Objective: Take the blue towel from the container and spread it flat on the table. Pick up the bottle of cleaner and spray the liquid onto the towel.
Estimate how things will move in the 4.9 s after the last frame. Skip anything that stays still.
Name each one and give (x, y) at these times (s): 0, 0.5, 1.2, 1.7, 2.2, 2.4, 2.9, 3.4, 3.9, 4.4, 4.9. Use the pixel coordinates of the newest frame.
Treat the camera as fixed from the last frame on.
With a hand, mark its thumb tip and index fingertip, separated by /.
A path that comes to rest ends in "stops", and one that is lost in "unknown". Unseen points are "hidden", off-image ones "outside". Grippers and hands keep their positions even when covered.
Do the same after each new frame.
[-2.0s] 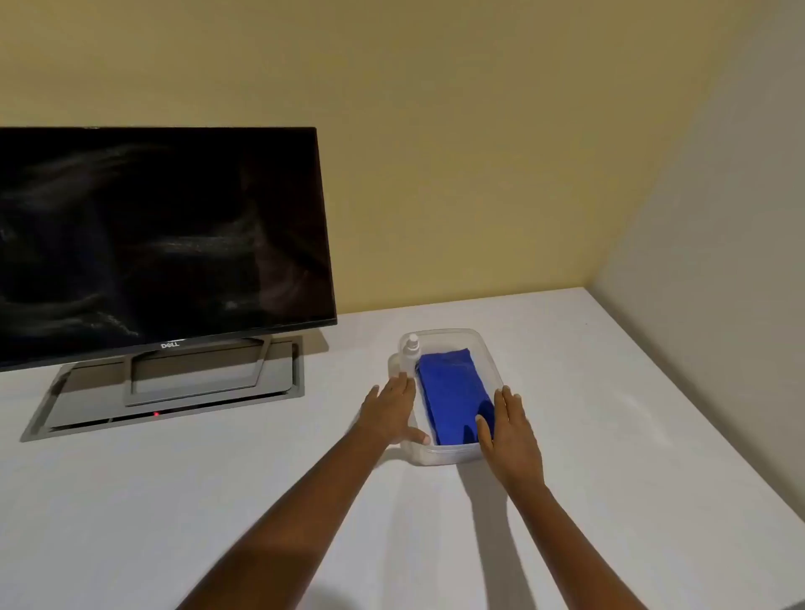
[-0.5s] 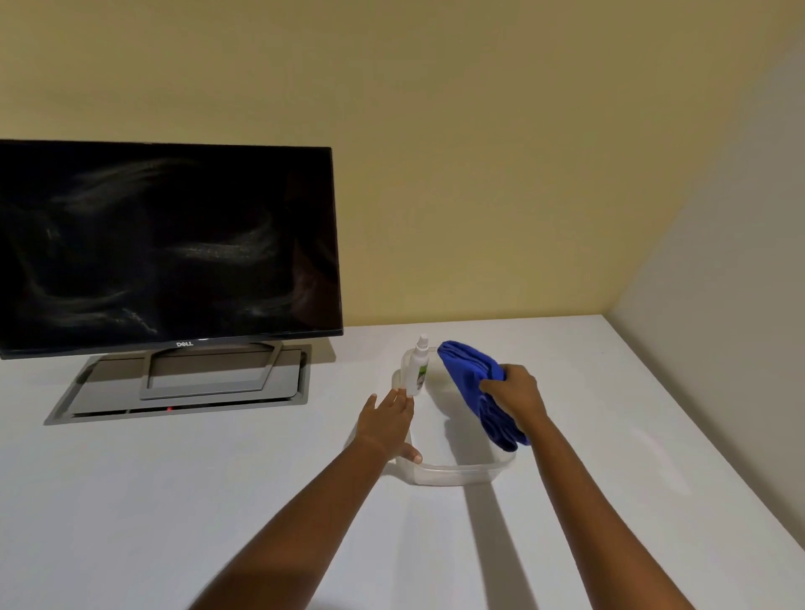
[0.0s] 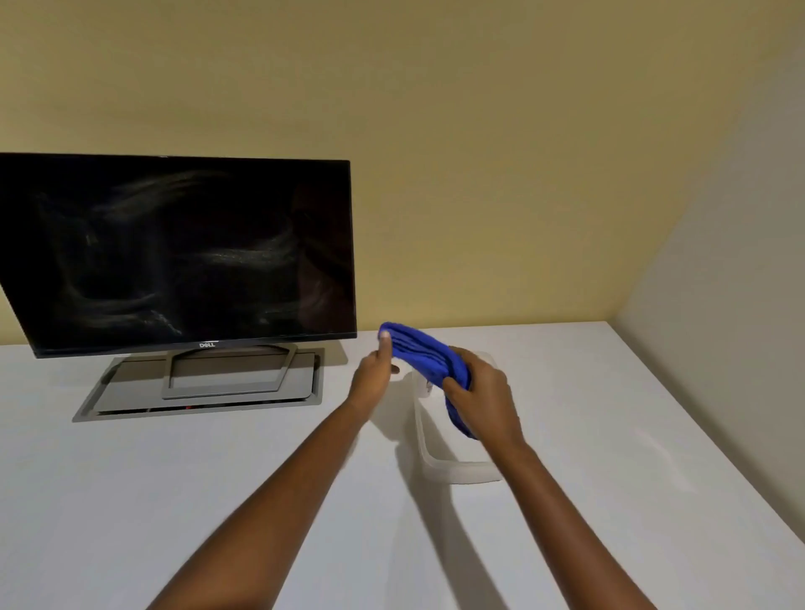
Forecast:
blue microfiber towel: (430, 362) (350, 410) (358, 432) (328, 432) stops
small white spray bottle: (424, 382) (424, 382) (424, 382) (424, 382) (424, 382) (424, 382) (424, 382) (424, 382) (426, 374) (435, 358) (387, 363)
left hand: (387, 331)/(404, 358) (342, 354)/(347, 360) (368, 393)/(365, 371) (309, 434)/(303, 431) (303, 423)/(297, 397) (307, 426)/(296, 387) (324, 499)/(314, 447) (343, 417)/(323, 391) (351, 414)/(335, 381) (397, 389)/(380, 355) (400, 384)/(386, 363)
right hand: (450, 378)/(438, 355) (363, 436)/(364, 396) (360, 379)/(372, 376) (358, 384)/(378, 401) (363, 401)/(371, 412) (367, 395)/(378, 394) (339, 431)/(357, 403) (366, 388)/(364, 363) (434, 362)/(427, 357) (454, 337)/(445, 331) (397, 316)/(399, 307)

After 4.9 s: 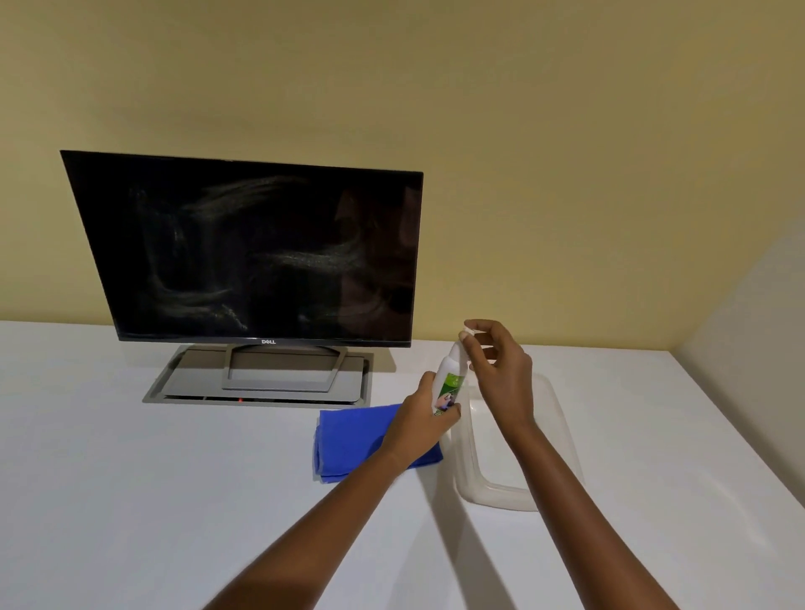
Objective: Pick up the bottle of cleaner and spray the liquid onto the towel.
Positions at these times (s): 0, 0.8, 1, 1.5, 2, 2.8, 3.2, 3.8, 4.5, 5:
small white spray bottle: (449, 379) (409, 478) (389, 438) (382, 429) (438, 398) (436, 401) (422, 426) (449, 404) (443, 444) (443, 453)
left hand: (459, 401)/(444, 377) (326, 438)/(325, 431) (320, 432)/(320, 441) (316, 431)/(316, 433) (310, 429)/(303, 420) (313, 435)/(302, 431) (311, 441)/(301, 435) (321, 445)/(315, 454) (341, 446)/(320, 458) (342, 433)/(327, 435)
right hand: (466, 332)/(467, 323) (384, 457)/(397, 434) (376, 440)/(387, 397) (374, 436)/(381, 397) (433, 406)/(439, 363) (425, 406)/(439, 362) (413, 435)/(420, 395) (432, 402)/(445, 388) (422, 440)/(436, 430) (423, 464)/(440, 441)

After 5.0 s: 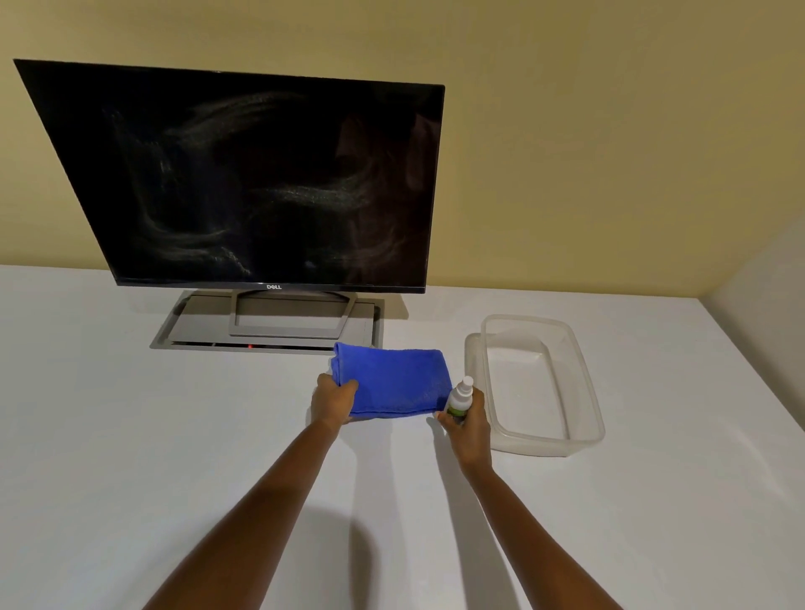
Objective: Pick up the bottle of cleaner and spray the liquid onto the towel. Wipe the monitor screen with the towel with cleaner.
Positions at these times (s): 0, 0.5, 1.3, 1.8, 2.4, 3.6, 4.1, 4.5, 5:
blue microfiber towel: (392, 381) (371, 362) (260, 375) (186, 382) (143, 310) (136, 173) (153, 108) (127, 127) (101, 103)
left hand: (354, 380)/(339, 381) (344, 352)/(331, 350) (229, 360)/(237, 353) (126, 394)/(132, 392) (167, 241)/(177, 246) outside/(28, 73) outside/(50, 52) outside/(53, 56) outside/(50, 54)
right hand: (438, 411)/(455, 388) (443, 449)/(470, 420) (382, 399)/(340, 409) (263, 356)/(253, 354) (165, 271)/(157, 249) (129, 148)/(117, 72) (117, 57)/(129, 0) (80, 114)/(85, 60) (70, 83)/(56, 21)

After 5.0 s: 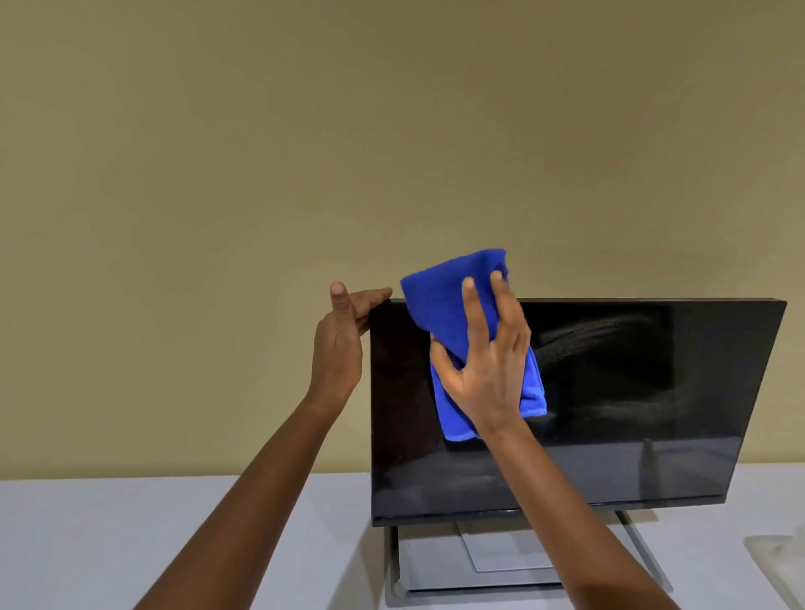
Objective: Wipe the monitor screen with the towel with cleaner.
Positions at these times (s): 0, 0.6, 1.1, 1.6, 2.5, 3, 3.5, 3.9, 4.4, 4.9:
blue microfiber towel: (470, 343) (452, 362) (450, 429) (477, 362) (459, 492) (509, 425) (468, 384) (459, 441) (490, 487) (440, 497)
left hand: (328, 287)/(388, 289) (339, 288)/(397, 292) (360, 297)/(394, 292) (360, 299)/(393, 299) (356, 299)/(389, 296) (349, 293)/(391, 296) stops
right hand: (437, 325)/(467, 277) (404, 353)/(406, 310) (422, 448)/(391, 422) (424, 344)/(441, 290) (448, 540)/(397, 511) (482, 461)/(443, 449) (407, 380)/(401, 329) (417, 475)/(380, 440) (468, 542)/(420, 517) (408, 557)/(376, 539)

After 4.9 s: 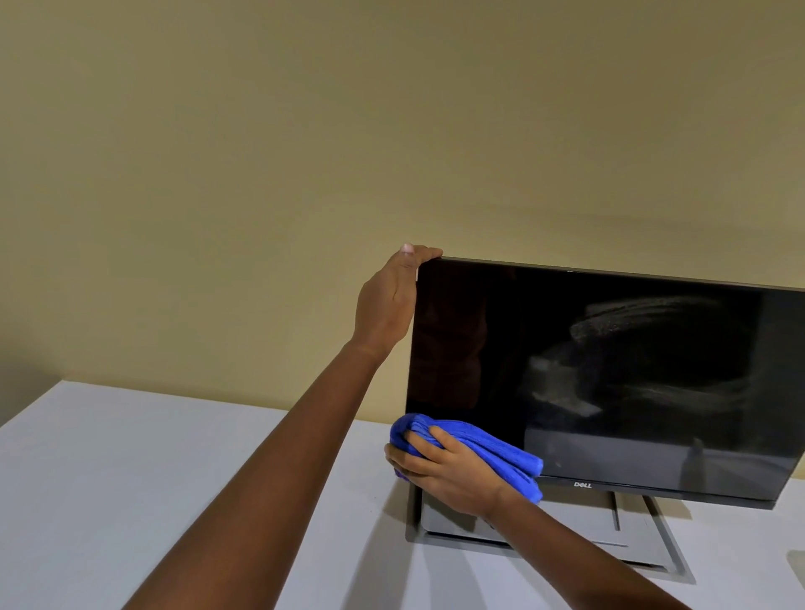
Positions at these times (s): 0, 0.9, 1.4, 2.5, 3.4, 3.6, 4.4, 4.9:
blue microfiber towel: (467, 453) (508, 332) (479, 424) (541, 368) (568, 364) (554, 384) (792, 387) (638, 388)
left hand: (401, 245)/(438, 250) (403, 245)/(440, 252) (407, 248)/(440, 252) (519, 279)/(514, 256) (525, 276)/(513, 260) (542, 273)/(518, 263) (663, 251)/(640, 288) (635, 247)/(634, 270)
right hand: (431, 501)/(403, 480) (484, 314)/(504, 258) (436, 431)/(416, 388) (492, 355)/(496, 315) (531, 324)/(566, 280) (506, 378)/(499, 326) (798, 334)/outside (574, 377)/(570, 331)

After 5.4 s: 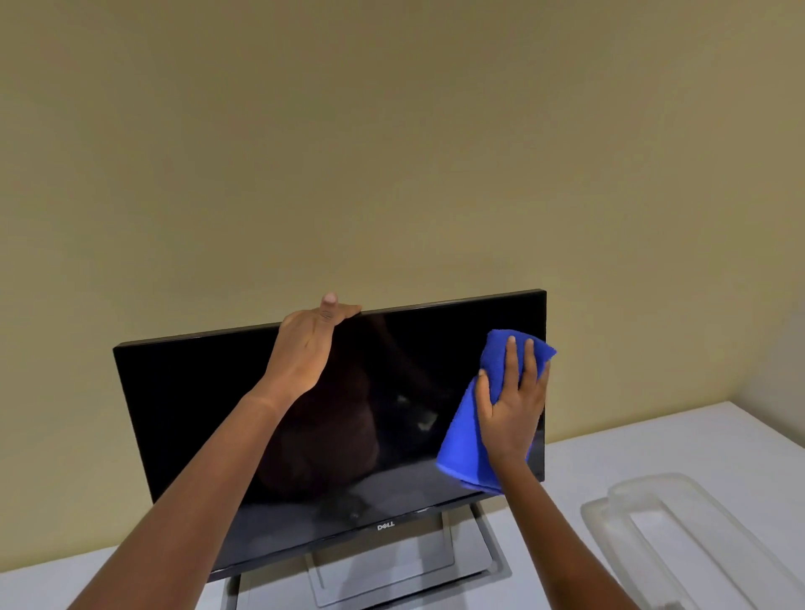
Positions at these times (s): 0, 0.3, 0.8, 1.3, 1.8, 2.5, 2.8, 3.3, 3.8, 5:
blue microfiber towel: (494, 410) (475, 468) (463, 489) (497, 435) (403, 397) (515, 373) (472, 381) (436, 398) (480, 390) (462, 433)
left hand: (329, 295)/(361, 308) (332, 296)/(360, 310) (331, 303)/(358, 312) (331, 303)/(357, 313) (331, 289)/(363, 308) (337, 293)/(363, 306) (337, 297)/(364, 304) (342, 289)/(363, 304) (270, 336)/(266, 321) (209, 359)/(203, 336)
right hand: (486, 369)/(512, 341) (504, 428)/(539, 427) (500, 448)/(532, 448) (541, 384)/(568, 388) (375, 345)/(408, 315) (507, 325)/(530, 299) (467, 330)/(492, 310) (391, 387)/(383, 349) (489, 337)/(520, 321) (449, 392)/(480, 360)

